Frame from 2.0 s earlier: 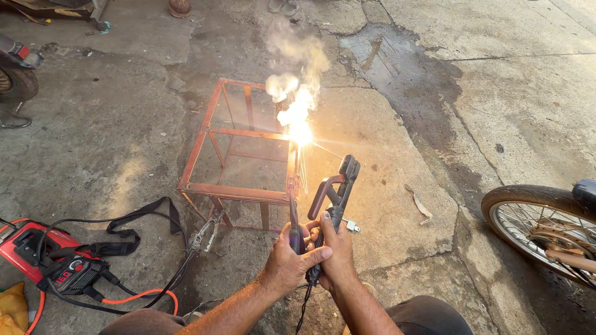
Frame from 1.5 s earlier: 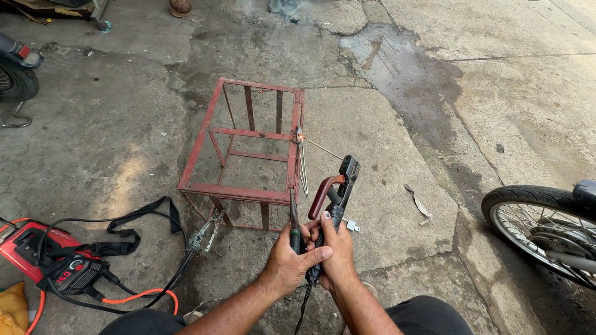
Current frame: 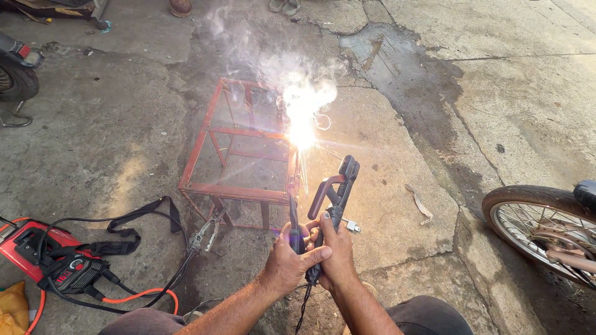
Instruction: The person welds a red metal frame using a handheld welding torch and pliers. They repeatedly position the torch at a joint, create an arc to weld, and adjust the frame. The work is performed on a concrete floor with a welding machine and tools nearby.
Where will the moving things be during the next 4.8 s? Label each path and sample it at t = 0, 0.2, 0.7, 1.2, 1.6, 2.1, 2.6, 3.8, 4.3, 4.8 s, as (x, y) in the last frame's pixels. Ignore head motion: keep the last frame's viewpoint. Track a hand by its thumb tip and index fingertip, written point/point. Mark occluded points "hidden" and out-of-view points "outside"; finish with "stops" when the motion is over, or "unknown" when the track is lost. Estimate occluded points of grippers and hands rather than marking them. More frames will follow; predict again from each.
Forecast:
left hand: (329, 251)/(308, 235) (328, 251)/(309, 237) (327, 251)/(307, 236) (328, 250)/(308, 236) (328, 249)/(308, 235) (328, 250)/(308, 236) (329, 252)/(310, 234) (321, 248)/(304, 234) (321, 248)/(304, 235) (311, 248)/(309, 245)

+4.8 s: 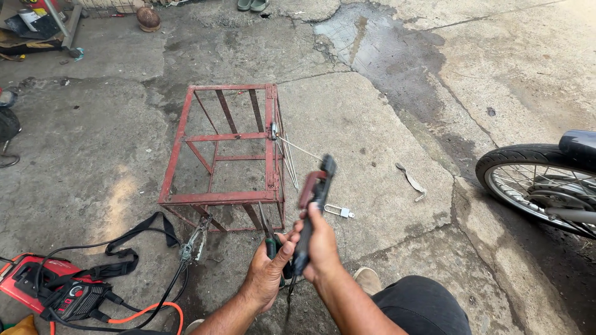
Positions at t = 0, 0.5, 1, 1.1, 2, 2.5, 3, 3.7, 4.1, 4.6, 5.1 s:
black electrode holder with red lever: (314, 205) (321, 198) (304, 203) (304, 203) (303, 203) (303, 202) (302, 203) (316, 206) (274, 202) (307, 202) (305, 202)
green-handled long-nose pliers: (270, 240) (269, 234) (267, 231) (267, 231) (266, 231) (266, 230) (266, 230) (261, 231) (244, 248) (265, 228) (266, 229)
left hand: (287, 244)/(290, 242) (291, 240)/(287, 232) (296, 241)/(284, 230) (297, 241)/(285, 230) (296, 240)/(284, 228) (295, 240)/(283, 229) (296, 240)/(284, 228) (286, 236)/(280, 223) (253, 234)/(269, 238) (297, 237)/(279, 224) (300, 239)/(283, 224)
right hand: (313, 205)/(303, 215) (314, 207)/(309, 214) (294, 212)/(293, 221) (294, 213)/(293, 221) (293, 212)/(291, 222) (293, 212)/(290, 221) (293, 212)/(292, 222) (317, 205)/(304, 215) (277, 232)/(289, 223) (294, 212)/(294, 219) (294, 213)/(292, 221)

